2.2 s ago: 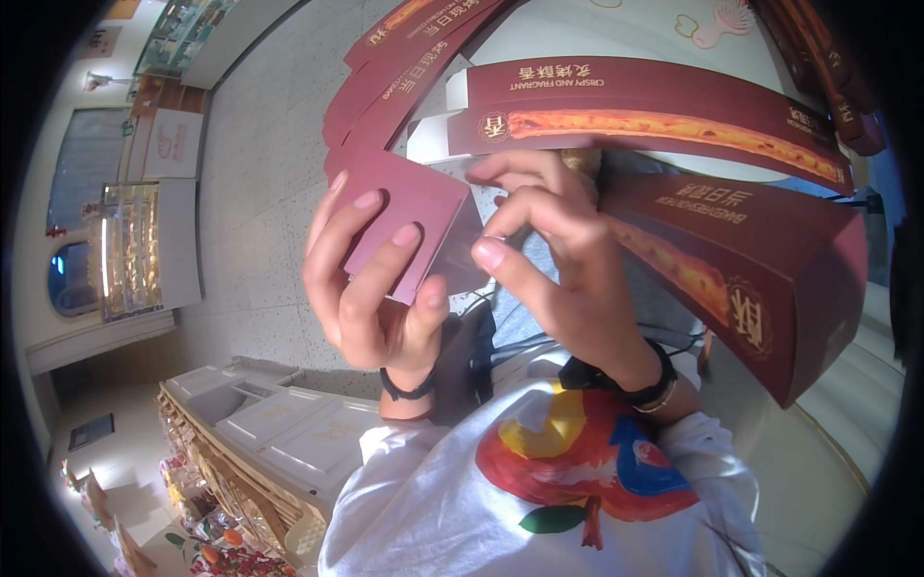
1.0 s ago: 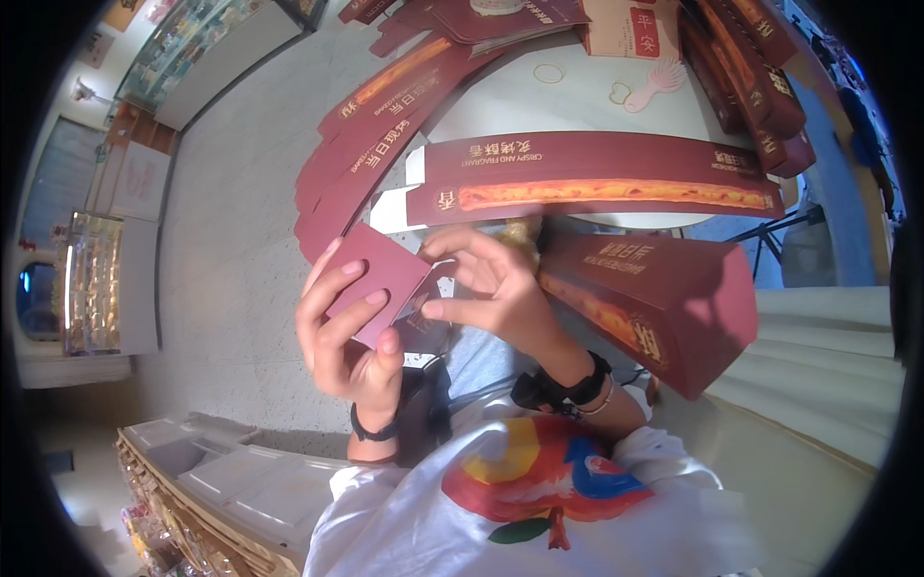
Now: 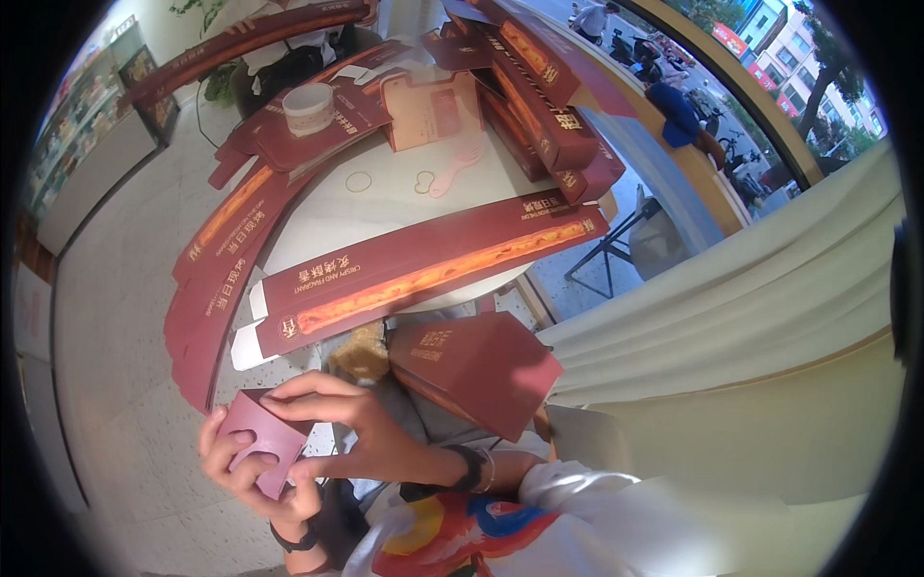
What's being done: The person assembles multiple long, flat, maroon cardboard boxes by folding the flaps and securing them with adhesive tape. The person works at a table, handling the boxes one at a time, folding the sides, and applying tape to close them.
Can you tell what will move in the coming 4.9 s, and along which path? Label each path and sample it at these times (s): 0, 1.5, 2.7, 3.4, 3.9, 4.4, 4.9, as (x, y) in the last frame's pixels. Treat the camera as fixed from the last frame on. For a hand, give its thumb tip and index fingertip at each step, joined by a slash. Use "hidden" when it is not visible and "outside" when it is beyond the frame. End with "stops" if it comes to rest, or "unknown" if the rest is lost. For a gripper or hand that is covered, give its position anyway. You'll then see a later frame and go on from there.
long maroon pastry box: (271, 440) (167, 455) (358, 301) (390, 258) (348, 286) stops
long maroon pastry box: (465, 368) (465, 368) (465, 368) (431, 469) (444, 458) (435, 455) (447, 429)
roll of adhesive tape: (308, 108) (308, 108) (308, 108) (308, 108) (308, 108) (306, 108) (356, 52)
left hand: (297, 457)/(263, 456) (115, 518)/(89, 485) (273, 478)/(234, 436) (309, 365)/(282, 296) (417, 473)/(431, 416) (406, 427)/(437, 382) (409, 362)/(429, 328)
right hand: (296, 475)/(272, 404) (291, 476)/(265, 412) (534, 538)/(564, 536) (478, 506)/(431, 484) (393, 262)/(344, 246) (318, 113)/(305, 104) (365, 53)/(360, 47)

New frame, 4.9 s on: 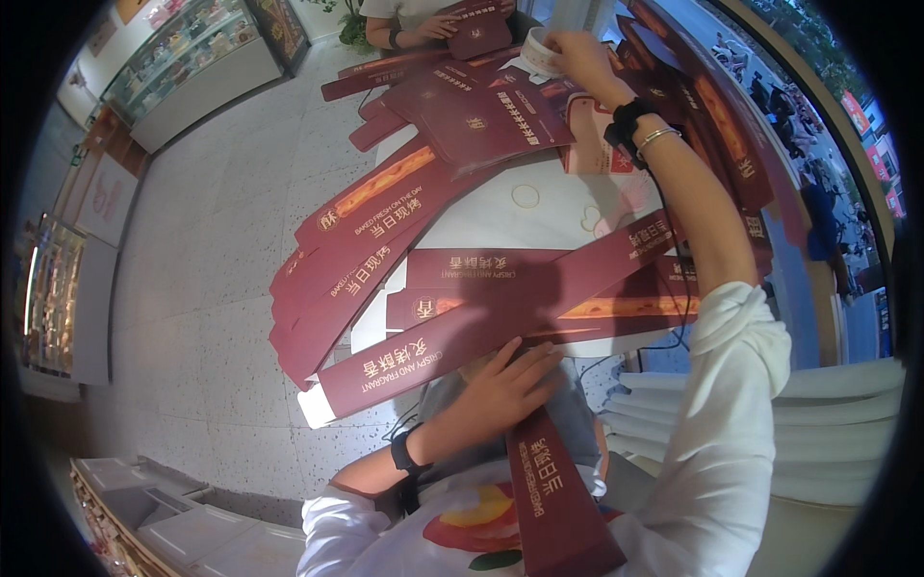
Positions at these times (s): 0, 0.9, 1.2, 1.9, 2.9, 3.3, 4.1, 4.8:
long maroon pastry box: (549, 476) (552, 481) (537, 483) (523, 498) (545, 519) stops
wide maroon cardboard handle sleeve: (479, 115) (487, 121) (486, 104) (566, 179) (510, 380) (520, 360) (517, 353) (535, 357)
left hand: (531, 400)/(563, 377) (524, 416)/(551, 419) (523, 420)/(539, 424) (536, 422)/(559, 418) (548, 448)/(499, 361) (536, 457)/(499, 349) (540, 463)/(498, 321) (559, 483)/(510, 320)
right hand: (551, 55)/(547, 46) (523, 115)/(552, 96) (529, 74)/(548, 76) (615, 190)/(653, 136) (541, 470)/(562, 394) (515, 491)/(546, 371) (522, 488)/(528, 343) (556, 449)/(559, 342)

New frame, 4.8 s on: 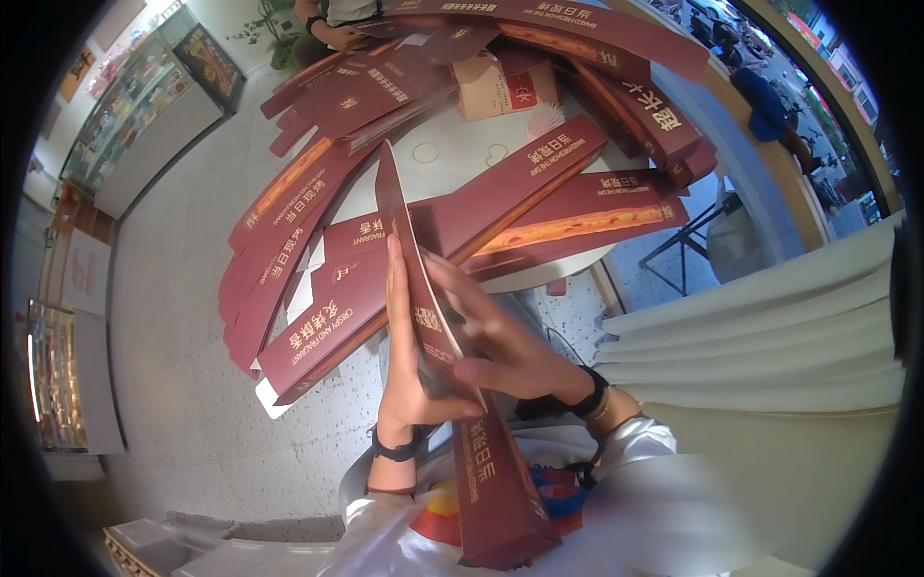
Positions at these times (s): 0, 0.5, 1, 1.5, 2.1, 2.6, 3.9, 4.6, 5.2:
long maroon pastry box: (491, 469) (491, 469) (491, 469) (491, 469) (489, 447) (477, 376) hidden hidden hidden
wide maroon cardboard handle sleeve: (419, 281) (411, 270) (418, 285) (431, 281) (545, 211) (586, 209) (487, 298) (435, 311) (474, 321)
left hand: (494, 426)/(393, 253) (501, 405)/(394, 255) (489, 411)/(413, 268) (496, 391)/(438, 269) (459, 560)/(530, 496) (459, 396)/(476, 346) (425, 443)/(392, 299) (383, 475)/(331, 328) (407, 425)/(358, 341)
right hand: (449, 373)/(427, 256) (465, 353)/(423, 253) (459, 380)/(432, 257) (481, 357)/(466, 256) (575, 295)/(586, 231) (583, 297)/(609, 248) (486, 378)/(485, 344) (461, 368)/(472, 305) (483, 374)/(479, 357)

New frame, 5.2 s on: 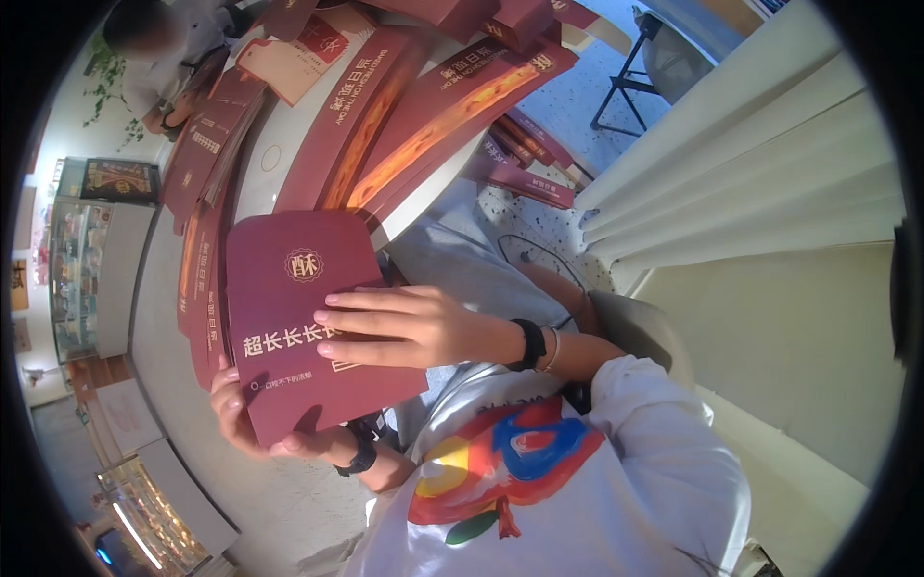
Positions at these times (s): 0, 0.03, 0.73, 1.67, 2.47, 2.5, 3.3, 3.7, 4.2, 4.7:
wide maroon cardboard handle sleeve: (315, 320) (320, 318) (283, 308) (233, 336) (239, 326) (238, 324) (244, 299) (234, 286) (218, 291) (224, 294)
left hand: (285, 445)/(233, 389) (280, 439)/(228, 382) (324, 412)/(323, 311) (272, 440)/(274, 332) (297, 382)/(191, 345) (296, 379)/(192, 348) (307, 379)/(255, 360) (327, 379)/(302, 371) (293, 377)/(269, 387) (287, 374)/(257, 365)
right hand: (362, 360)/(324, 357) (365, 359)/(327, 357) (338, 370)/(294, 371) (297, 372)/(265, 400) (322, 334)/(265, 356) (321, 333)/(265, 355) (373, 378)/(248, 282) (334, 369)/(244, 290) (319, 384)/(243, 319) (302, 378)/(239, 325)

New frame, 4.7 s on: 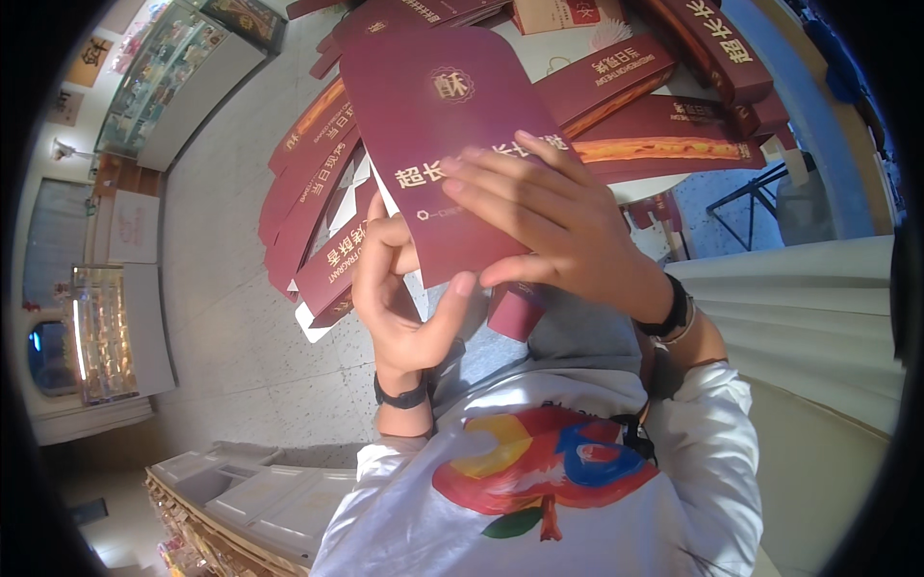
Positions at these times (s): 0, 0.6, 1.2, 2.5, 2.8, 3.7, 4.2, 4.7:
wide maroon cardboard handle sleeve: (455, 144) (459, 137) (431, 136) (411, 140) (408, 128) (404, 63) (310, 190) (356, 182)
left hand: (468, 271)/(435, 242) (471, 263)/(361, 194) (414, 305)/(349, 260) (444, 280)/(402, 232) (436, 274)/(405, 233) (434, 245)/(306, 159) (402, 243)/(326, 199) (432, 230)/(360, 194)
right hand: (482, 285)/(455, 187) (484, 268)/(465, 189) (553, 266)/(566, 173) (546, 235)/(515, 213) (541, 238)/(507, 223) (521, 239)/(475, 205) (363, 297)/(289, 267) (403, 265)/(388, 195)

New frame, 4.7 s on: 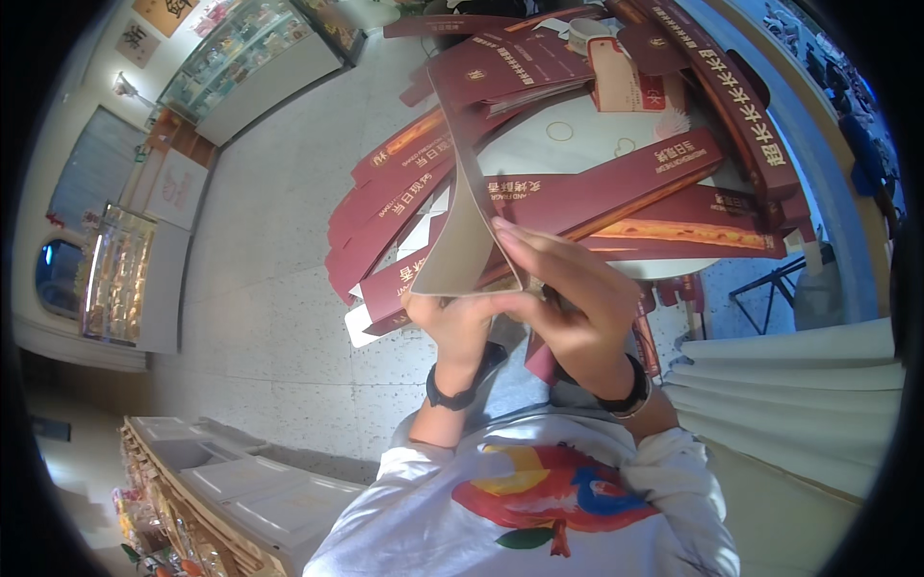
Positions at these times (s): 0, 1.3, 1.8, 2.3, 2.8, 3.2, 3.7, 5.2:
wide maroon cardboard handle sleeve: (469, 216) (545, 229) (525, 225) (511, 219) (524, 215) (523, 226) (550, 233) (531, 245)
left hand: (515, 270)/(460, 226) (556, 314)/(530, 268) (489, 351)/(478, 255) (413, 307)/(436, 255) (473, 276)/(468, 266) (484, 282)/(484, 267) (538, 336)/(525, 299) (507, 334)/(477, 316)
right hand: (499, 291)/(508, 235) (555, 297)/(557, 233) (524, 337)/(535, 250) (587, 276)/(618, 220) (593, 268)/(604, 222) (589, 283)/(602, 225) (521, 331)/(511, 273) (578, 321)/(569, 286)

